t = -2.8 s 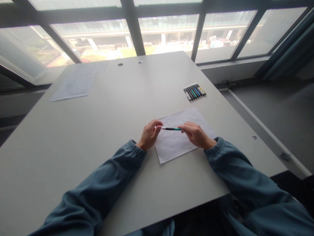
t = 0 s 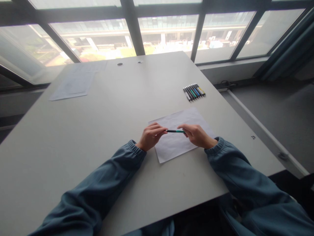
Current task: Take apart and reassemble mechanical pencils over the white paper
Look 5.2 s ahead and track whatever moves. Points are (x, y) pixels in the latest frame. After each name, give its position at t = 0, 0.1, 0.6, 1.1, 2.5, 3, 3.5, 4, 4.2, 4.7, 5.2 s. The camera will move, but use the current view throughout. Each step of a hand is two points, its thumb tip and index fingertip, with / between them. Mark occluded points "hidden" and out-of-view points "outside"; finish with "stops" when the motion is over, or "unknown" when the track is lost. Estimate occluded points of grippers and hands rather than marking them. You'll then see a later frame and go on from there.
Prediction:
teal and black mechanical pencil: (179, 131) (178, 129) (187, 121) (194, 127) (190, 132) (184, 137) (183, 136) (193, 128) (189, 128) (176, 127) (175, 125)
left hand: (167, 133)/(169, 131) (166, 131)/(168, 130) (162, 128)/(168, 129) (160, 124)/(165, 128) (167, 133)/(171, 130) (167, 133)/(171, 130) (167, 133)/(171, 130) (167, 133)/(172, 128) (164, 130)/(168, 124) (167, 132)/(167, 131) (165, 129)/(166, 127)
right hand: (184, 130)/(177, 129) (183, 128)/(179, 125) (200, 113)/(193, 118) (202, 113)/(202, 116) (175, 134)/(178, 138) (173, 139)/(178, 140) (173, 138)/(178, 140) (179, 129)/(184, 131) (183, 127)/(179, 128) (190, 122)/(180, 124) (188, 121)/(183, 122)

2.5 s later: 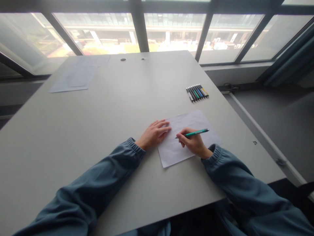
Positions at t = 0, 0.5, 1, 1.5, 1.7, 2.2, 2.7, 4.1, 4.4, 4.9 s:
teal and black mechanical pencil: (192, 134) (185, 138) (184, 137) (196, 129) (191, 129) (178, 127) (176, 126) (188, 103) (188, 101) (188, 99)
left hand: (167, 133)/(172, 130) (167, 133)/(172, 130) (167, 133)/(172, 130) (168, 133)/(173, 128) (166, 129)/(170, 124) (168, 132)/(168, 130) (167, 128)/(167, 127) (155, 120)/(162, 124) (155, 120)/(162, 125) (157, 121)/(162, 128)
right hand: (177, 134)/(179, 138) (173, 139)/(178, 141) (174, 138)/(178, 140) (180, 130)/(185, 131) (185, 128)/(180, 129) (193, 123)/(182, 125) (190, 121)/(185, 122) (189, 107)/(191, 108) (191, 106)/(191, 107) (191, 103)/(191, 105)

